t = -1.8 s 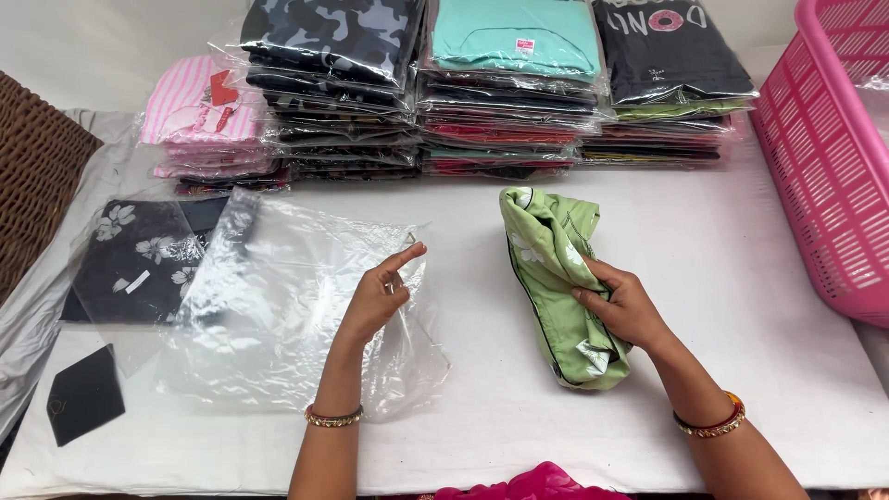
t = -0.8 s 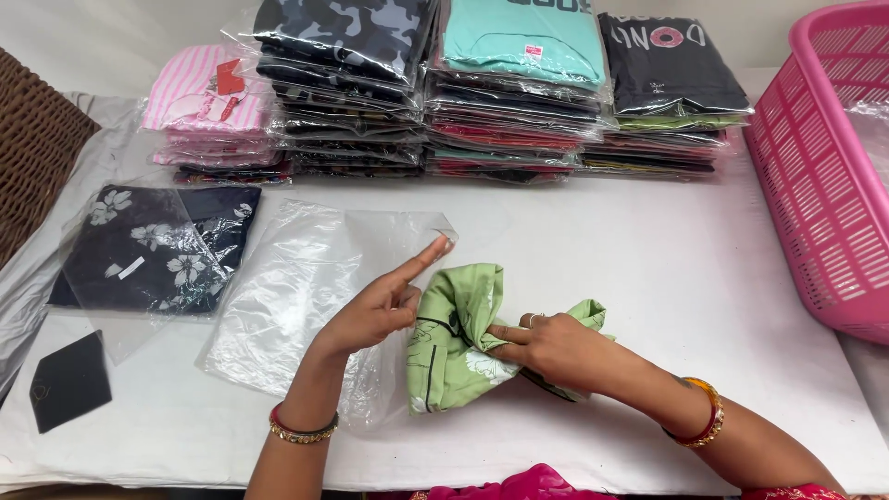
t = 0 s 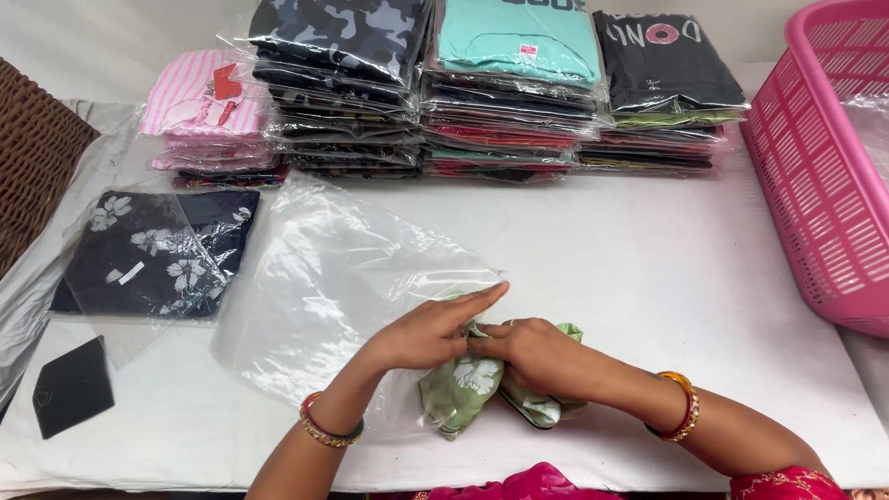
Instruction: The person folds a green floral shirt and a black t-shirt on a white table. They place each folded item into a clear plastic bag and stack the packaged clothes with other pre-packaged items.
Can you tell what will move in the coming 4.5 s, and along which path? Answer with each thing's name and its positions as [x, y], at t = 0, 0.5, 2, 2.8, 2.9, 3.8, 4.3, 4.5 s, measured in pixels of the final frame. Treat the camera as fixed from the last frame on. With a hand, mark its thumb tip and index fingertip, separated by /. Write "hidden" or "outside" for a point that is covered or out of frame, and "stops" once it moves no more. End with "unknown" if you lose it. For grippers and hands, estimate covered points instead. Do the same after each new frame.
green floral shirt: [486, 375] [488, 368] [634, 288] [545, 305] [544, 303] [538, 308] [540, 286] [549, 290]
clear plastic bag: [347, 299] [360, 263] [366, 295] [352, 295] stops
left hand: [460, 341]/[504, 279] [482, 350]/[541, 291] [528, 349]/[540, 302] [511, 316]/[513, 295] [499, 309]/[500, 288] [522, 350]/[485, 297] [566, 330]/[534, 256] [542, 322]/[535, 260]
right hand: [514, 359]/[467, 337] [512, 359]/[501, 352] [653, 292]/[647, 262] [584, 311]/[610, 233] [593, 307]/[616, 236] [577, 281]/[573, 240] [534, 306]/[540, 255] [551, 309]/[548, 247]

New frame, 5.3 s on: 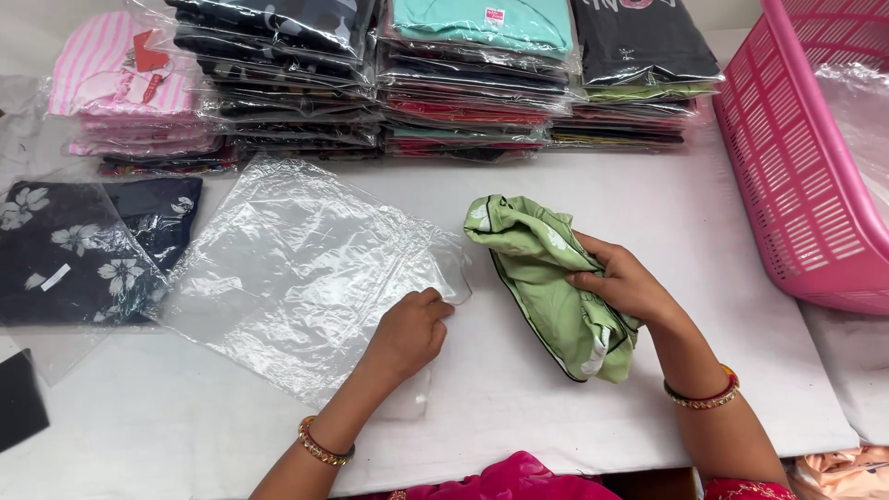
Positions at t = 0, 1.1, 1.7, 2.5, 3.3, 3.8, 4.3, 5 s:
green floral shirt: [553, 287] [460, 336] [420, 308] [434, 270] [451, 270] [447, 267] [445, 278] [456, 276]
clear plastic bag: [313, 282] [310, 277] [333, 303] [453, 282] [472, 300] [463, 297] [480, 296] [485, 298]
left hand: [442, 321]/[451, 315] [401, 315]/[444, 261] [434, 337]/[477, 289] [563, 424]/[611, 388] [355, 294]/[354, 307] [404, 317]/[371, 232] [358, 269]/[362, 224] [379, 265]/[348, 219]
right hand: [567, 281]/[551, 234] [477, 357]/[444, 342] [468, 344]/[453, 328] [471, 280]/[438, 220] [467, 336]/[463, 280] [466, 295]/[466, 283] [491, 284]/[483, 243] [509, 266]/[492, 231]

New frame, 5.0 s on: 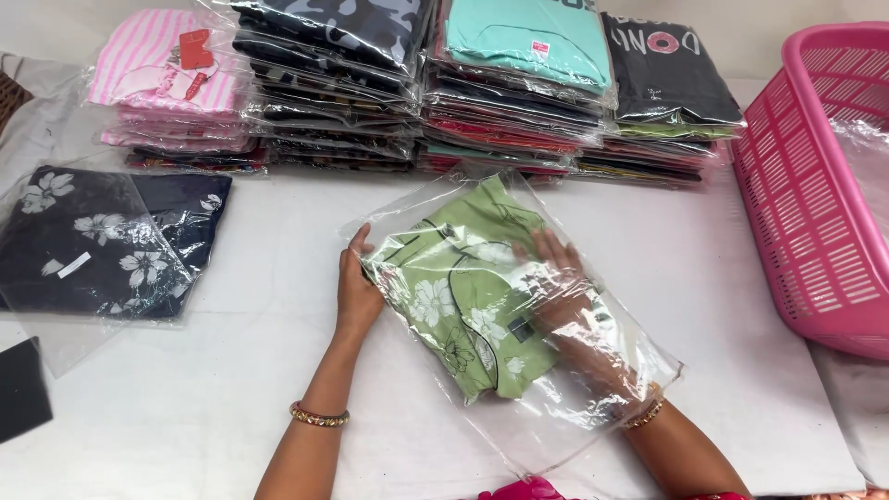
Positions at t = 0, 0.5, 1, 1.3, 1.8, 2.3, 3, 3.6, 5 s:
green floral shirt: [472, 289] [481, 286] [477, 291] [476, 296] [455, 312] [447, 293] [445, 300] [439, 300] [430, 285]
clear plastic bag: [507, 312] [497, 313] [494, 313] [491, 314] [474, 328] [470, 321] [469, 321] [465, 318] [463, 306]
left hand: [395, 273]/[368, 225] [386, 260]/[354, 217] [381, 258]/[350, 223] [364, 258]/[363, 266] [326, 301]/[327, 299] [312, 296]/[316, 285] [310, 298]/[314, 284] [310, 307]/[314, 301] [303, 317]/[259, 299]
right hand: [525, 283]/[513, 247] [467, 370]/[443, 333] [487, 256]/[475, 217] [453, 295]/[456, 244] [426, 322]/[417, 263] [418, 305]/[410, 244] [404, 270]/[403, 214] [401, 269]/[397, 213] [459, 352]/[431, 314]

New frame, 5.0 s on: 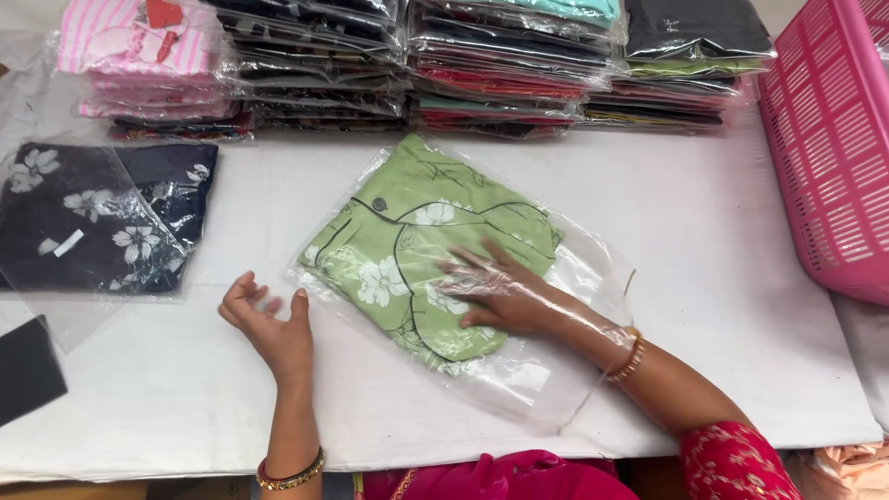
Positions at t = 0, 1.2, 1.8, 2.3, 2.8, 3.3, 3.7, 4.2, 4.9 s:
green floral shirt: [431, 257] [414, 264] [403, 245] [405, 256] [397, 247] [396, 239] [392, 253] [388, 240] [384, 235]
clear plastic bag: [465, 278] [433, 303] [417, 283] [421, 293] [406, 281] [399, 247] [395, 256] [393, 253] [391, 247]
left hand: [304, 292]/[259, 275] [305, 311]/[305, 280] [361, 344]/[305, 287] [360, 389]/[337, 321] [331, 371]/[324, 346] [288, 330]/[300, 324] [318, 369]/[293, 343] [293, 320]/[289, 296] [333, 337]/[290, 273]
right hand: [461, 325]/[433, 287] [556, 325]/[541, 280] [517, 298]/[504, 247] [522, 331]/[500, 300] [530, 314]/[512, 294] [530, 258]/[529, 261] [539, 280]/[522, 271] [523, 243]/[508, 243] [500, 251]/[494, 240]

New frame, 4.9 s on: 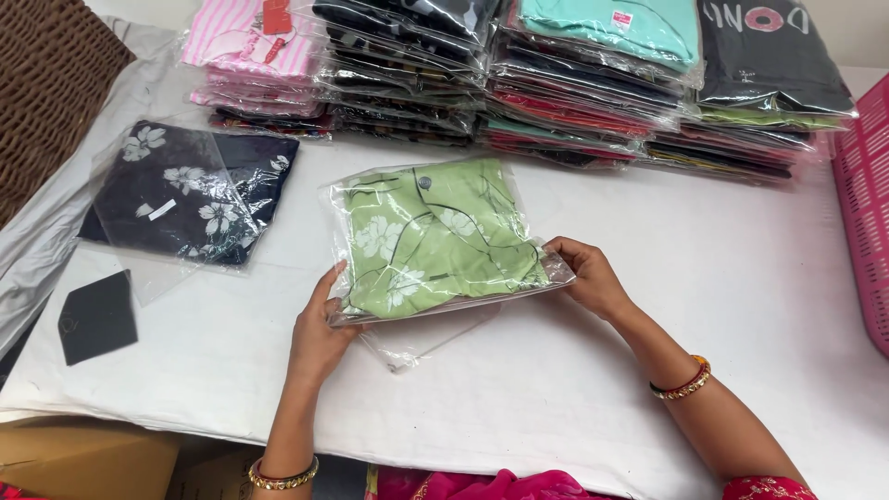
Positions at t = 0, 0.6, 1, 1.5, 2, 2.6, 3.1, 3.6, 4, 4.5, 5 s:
green floral shirt: [433, 240] [436, 254] [446, 253] [451, 254] [458, 256] [453, 259] [459, 260] [466, 257] [464, 259] [462, 254] [468, 258]
clear plastic bag: [438, 253] [439, 257] [446, 254] [452, 255] [458, 258] [452, 263] [461, 263] [466, 258] stops
left hand: [372, 328]/[344, 262] [331, 336]/[361, 316] [394, 302]/[394, 286] [328, 279]/[333, 253] [365, 298]/[359, 268] [516, 336]/[519, 309] [544, 351]/[567, 315] [467, 231]/[457, 185] [417, 225]/[401, 192] [392, 295]/[358, 250] [398, 300]/[352, 246]
right hand: [541, 272]/[537, 260] [554, 271]/[557, 265] [552, 272]/[548, 255] [554, 286]/[550, 254] [558, 281]/[549, 253] [552, 272]/[548, 237] [560, 287]/[543, 253] [543, 285]/[547, 236] [544, 286]/[551, 236] [539, 288]/[554, 233] [542, 278]/[544, 232]

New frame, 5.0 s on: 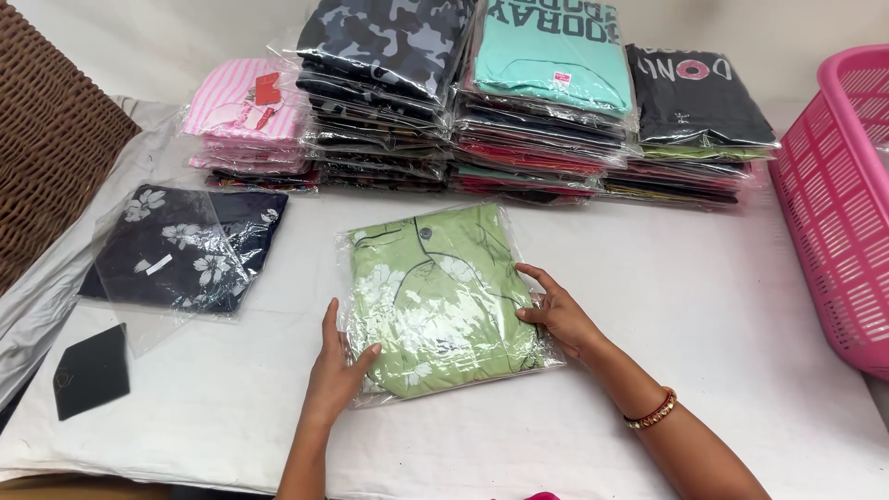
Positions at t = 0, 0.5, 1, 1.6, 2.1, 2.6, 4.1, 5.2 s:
green floral shirt: [444, 300] [447, 312] [289, 316] [168, 259] [177, 255] [178, 253] [261, 224] [261, 224]
clear plastic bag: [444, 303] [451, 314] [293, 318] [171, 263] [180, 259] [180, 257] [264, 224] [264, 224]
stiff transparent plastic sheet: [161, 264] [161, 264] [161, 264] [222, 292] [269, 313] [293, 298] [568, 366] hidden
left hand: [381, 348]/[333, 300] [376, 341]/[343, 307] [246, 353]/[215, 304] [195, 311]/[162, 293] [199, 309]/[164, 291] [206, 306]/[168, 293] [504, 341]/[510, 288] unknown
right hand: [516, 313]/[514, 268] [522, 307]/[509, 272] [386, 252]/[338, 205] [262, 206]/[230, 175] [279, 294]/[263, 288] [370, 279]/[360, 280] [653, 338]/[647, 337] unknown

